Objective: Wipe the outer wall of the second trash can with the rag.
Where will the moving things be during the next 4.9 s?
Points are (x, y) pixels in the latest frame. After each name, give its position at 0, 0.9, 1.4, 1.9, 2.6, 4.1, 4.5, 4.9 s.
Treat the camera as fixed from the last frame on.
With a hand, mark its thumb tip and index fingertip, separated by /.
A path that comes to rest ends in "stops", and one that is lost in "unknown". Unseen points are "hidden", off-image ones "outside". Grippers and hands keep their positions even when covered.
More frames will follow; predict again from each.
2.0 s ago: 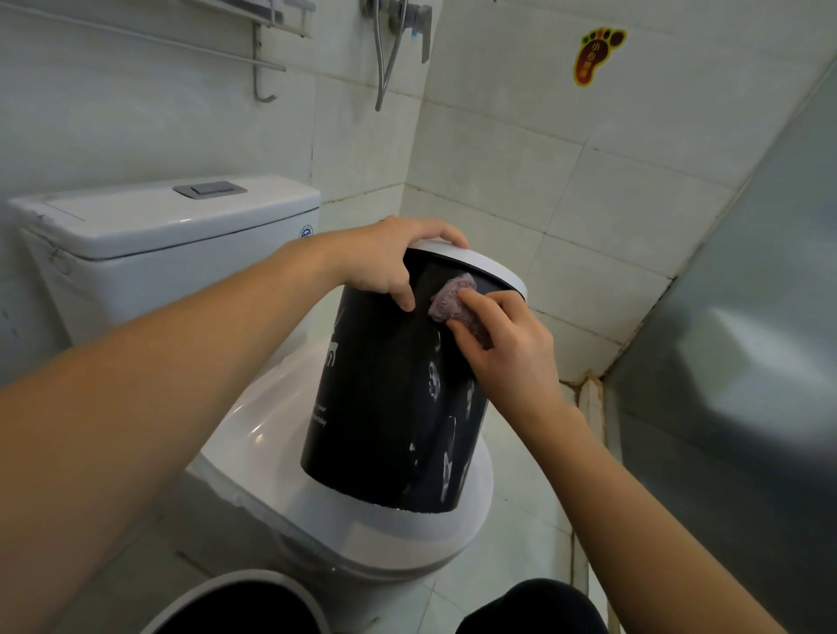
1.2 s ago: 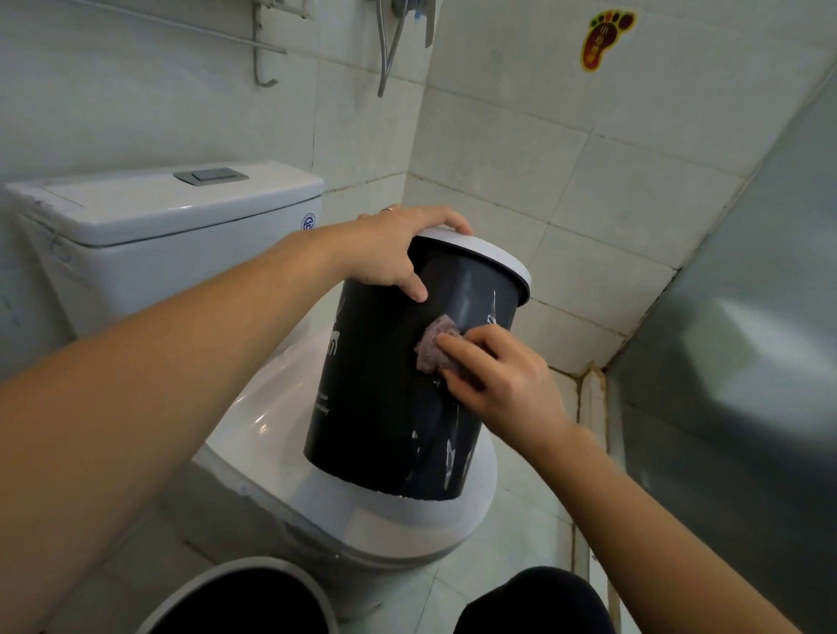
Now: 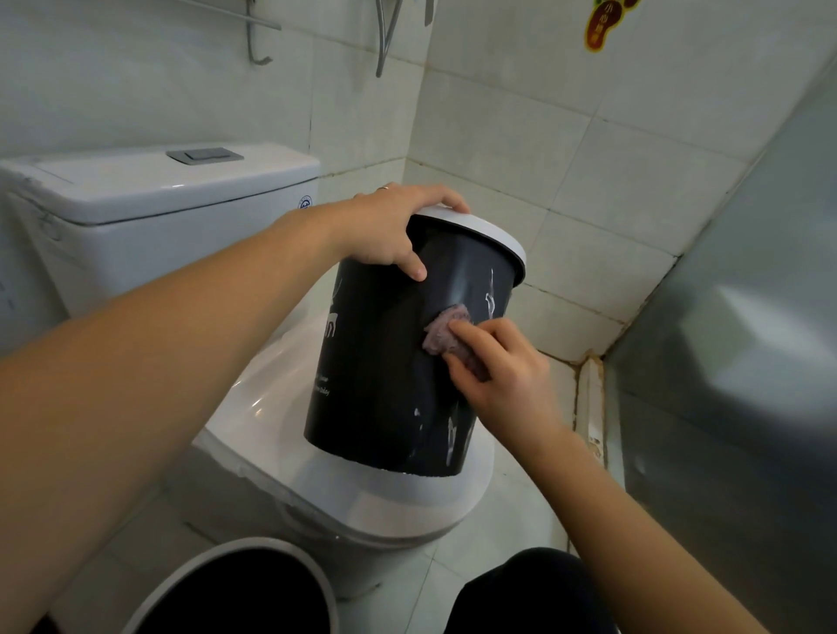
small purple rag: (447, 333) (434, 383) (449, 392) (442, 412) (435, 411) (504, 298) (485, 322) (477, 329)
left hand: (422, 279)/(463, 213) (422, 280)/(465, 213) (416, 277)/(458, 211) (423, 275)/(460, 208) (416, 276)/(459, 212) (453, 284)/(470, 218) stops
right hand: (455, 349)/(457, 324) (448, 397)/(442, 377) (459, 410)/(458, 384) (452, 430)/(451, 406) (449, 422)/(441, 402) (491, 308)/(509, 284) (472, 319)/(492, 291) (466, 334)/(492, 304)

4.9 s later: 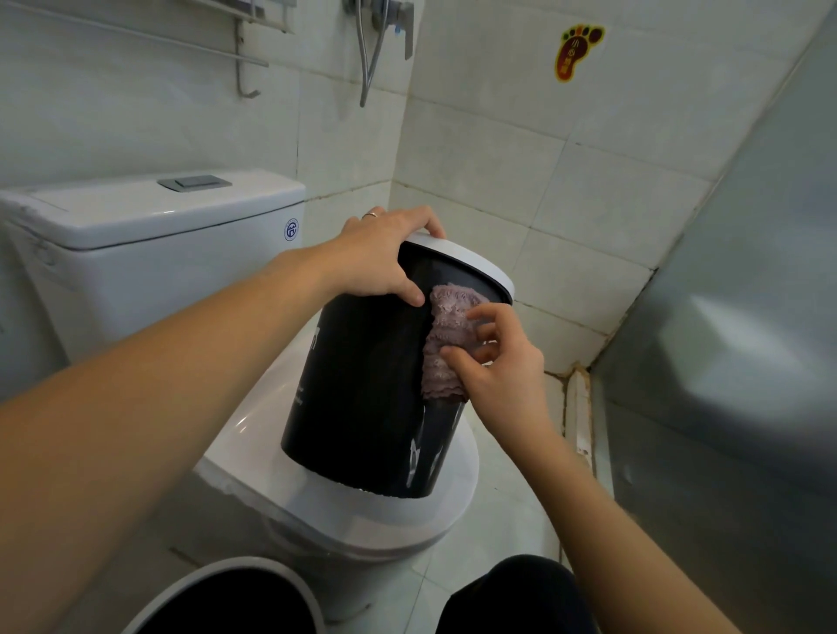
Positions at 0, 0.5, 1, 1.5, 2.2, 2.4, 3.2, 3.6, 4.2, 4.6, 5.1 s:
small purple rag: (451, 340) (448, 343) (423, 362) (440, 319) (451, 290) (453, 288) (438, 282) (440, 278) (427, 287) (422, 303) (425, 319)
left hand: (427, 297)/(443, 236) (427, 294)/(442, 235) (427, 297)/(442, 236) (421, 294)/(436, 236) (409, 295)/(457, 241) (403, 296)/(458, 244) (403, 297)/(448, 241) (403, 294)/(439, 234) (397, 292)/(433, 230) (396, 288)/(427, 226) (401, 294)/(432, 226)
right hand: (442, 345)/(464, 316) (455, 360)/(443, 311) (440, 354)/(449, 331) (459, 322)/(458, 303) (453, 304)/(463, 274) (453, 304)/(464, 274) (440, 295)/(449, 264) (441, 288)/(450, 258) (431, 302)/(438, 269) (428, 317)/(435, 284) (428, 331)/(436, 301)

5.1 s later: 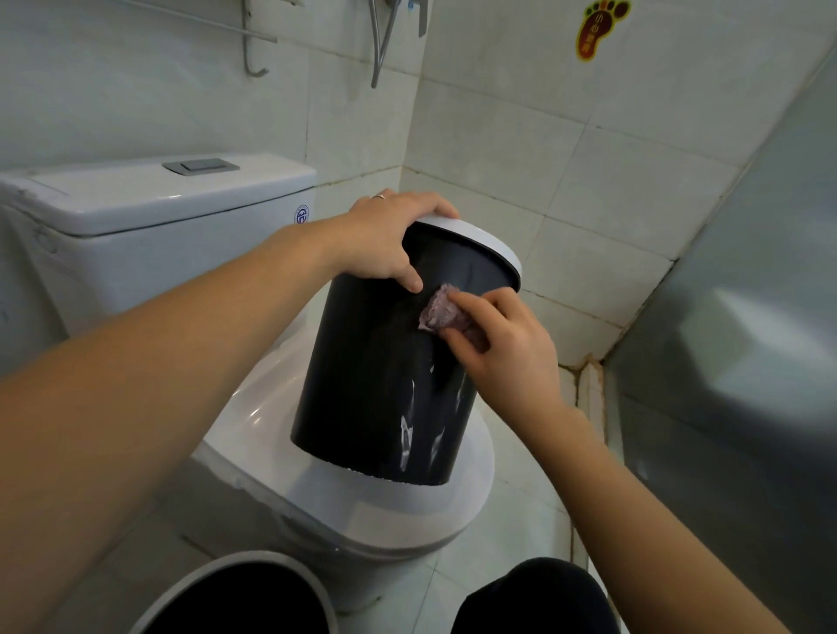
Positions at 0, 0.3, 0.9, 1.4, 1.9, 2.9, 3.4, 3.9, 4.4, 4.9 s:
small purple rag: (445, 312) (423, 386) (421, 386) (418, 400) (408, 419) (423, 408) (422, 419) (460, 301) (452, 275) (467, 274)
left hand: (419, 286)/(453, 212) (412, 285)/(445, 211) (414, 283)/(443, 208) (410, 278)/(434, 206) (405, 279)/(431, 205) (405, 283)/(422, 210) (425, 299)/(440, 219) (426, 296)/(435, 226) (425, 301)/(441, 226) (427, 304)/(450, 227)
right hand: (448, 326)/(457, 294) (432, 397)/(432, 366) (433, 396)/(431, 364) (430, 411)/(429, 379) (424, 425)/(414, 395) (432, 421)/(431, 388) (430, 428)/(436, 397) (468, 314)/(472, 284) (454, 288)/(462, 256) (469, 286)/(478, 257)

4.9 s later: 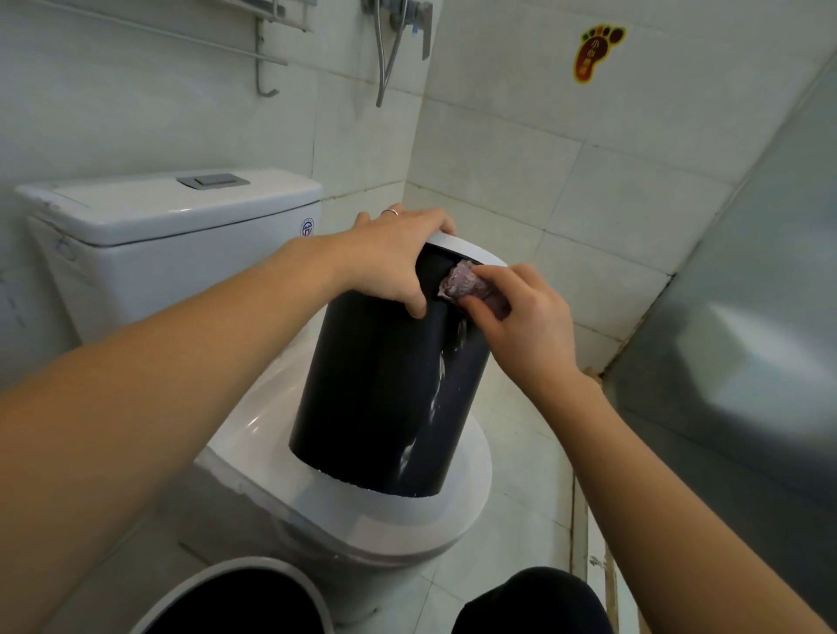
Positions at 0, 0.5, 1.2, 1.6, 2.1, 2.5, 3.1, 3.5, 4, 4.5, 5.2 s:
black trash can with white rim: (394, 367) (395, 371) (392, 366) (390, 363) (389, 358) (390, 360) (387, 357) stops
small purple rag: (464, 285) (462, 283) (440, 302) (441, 305) (428, 336) (436, 325) (417, 376) (416, 375) (407, 396) (410, 403) (422, 382)
left hand: (426, 313)/(448, 240) (417, 309)/(460, 237) (409, 302)/(445, 228) (404, 299)/(440, 224) (404, 295)/(434, 220) (409, 295)/(441, 221) (401, 294)/(431, 218) (399, 290)/(427, 216) (399, 288)/(424, 214) (399, 289)/(424, 216) (391, 292)/(423, 219)
right hand: (467, 296)/(475, 269) (462, 292)/(470, 265) (446, 315)/(452, 287) (445, 318)/(450, 291) (433, 350)/(439, 320) (441, 336)/(448, 311) (424, 387)/(430, 360) (422, 387)/(428, 362) (413, 407)/(415, 381) (418, 414)/(417, 386) (429, 393)/(434, 367)

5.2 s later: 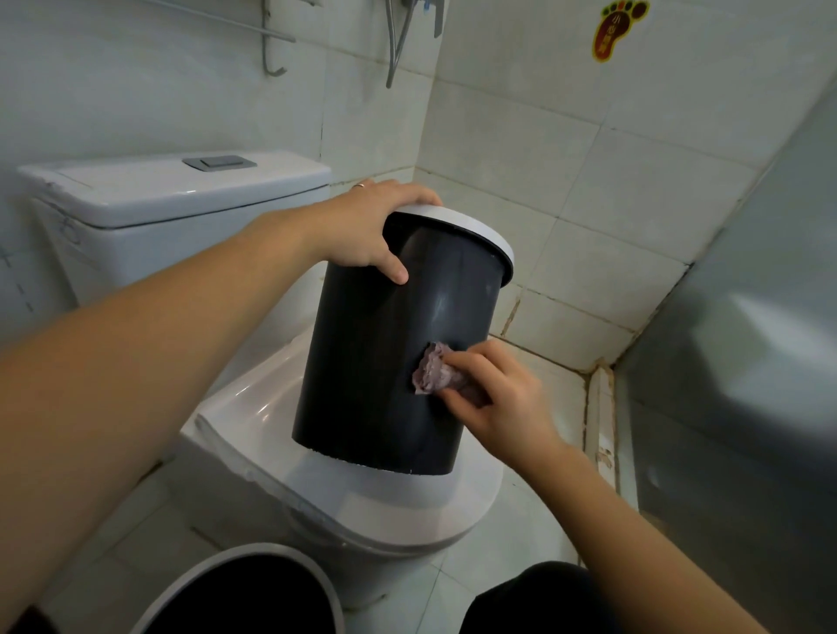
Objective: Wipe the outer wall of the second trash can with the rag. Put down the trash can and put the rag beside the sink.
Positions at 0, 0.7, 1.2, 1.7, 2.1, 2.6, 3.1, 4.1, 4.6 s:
black trash can with white rim: (395, 345) (394, 352) (391, 352) (378, 371) (282, 393) (90, 441) (38, 511) (95, 563) (95, 552)
small purple rag: (435, 371) (449, 271) (406, 333) (429, 261) (327, 287) (32, 336) (12, 450) (101, 521) (114, 524)
left hand: (404, 278)/(438, 202) (402, 284)/(437, 205) (389, 289)/(422, 208) (358, 286)/(363, 264) (214, 332)/(216, 306) outside outside (48, 618)/(52, 610) outside
right hand: (443, 383)/(448, 356) (451, 285)/(462, 257) (417, 341)/(417, 315) (424, 266)/(440, 243) (293, 312)/(340, 254) outside/(61, 302) outside/(33, 429) (89, 537)/(119, 504) (101, 540)/(132, 507)

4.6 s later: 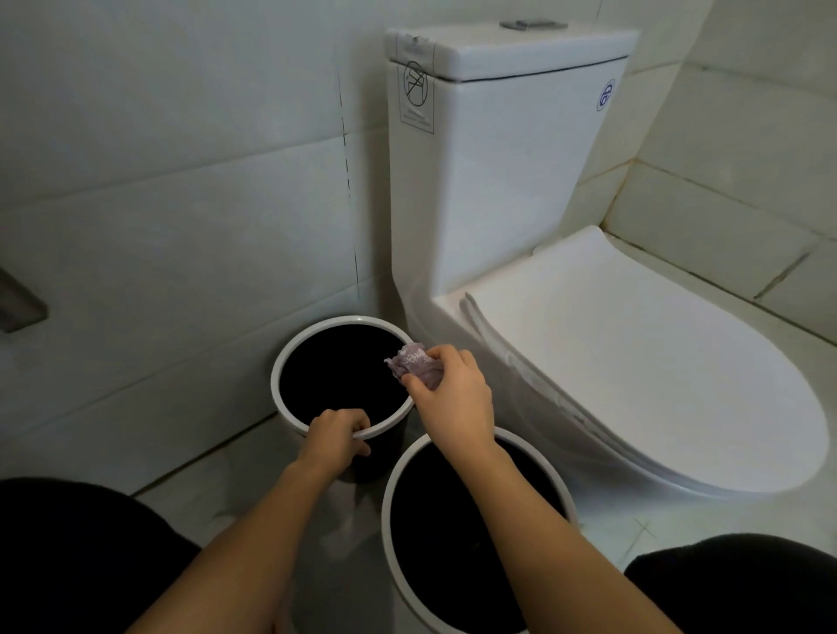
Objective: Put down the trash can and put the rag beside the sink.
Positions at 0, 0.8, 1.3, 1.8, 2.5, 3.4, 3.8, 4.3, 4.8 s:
small purple rag: (415, 363) (501, 246) (617, 106) (663, 22) outside outside outside hidden hidden
left hand: (363, 458)/(365, 439) (491, 249)/(485, 259) (581, 70)/(588, 70) outside (631, 43)/outside outside outside unknown
right hand: (408, 372)/(425, 355) (486, 247)/(504, 240) (643, 54)/(641, 75) outside (743, 54)/outside outside outside unknown

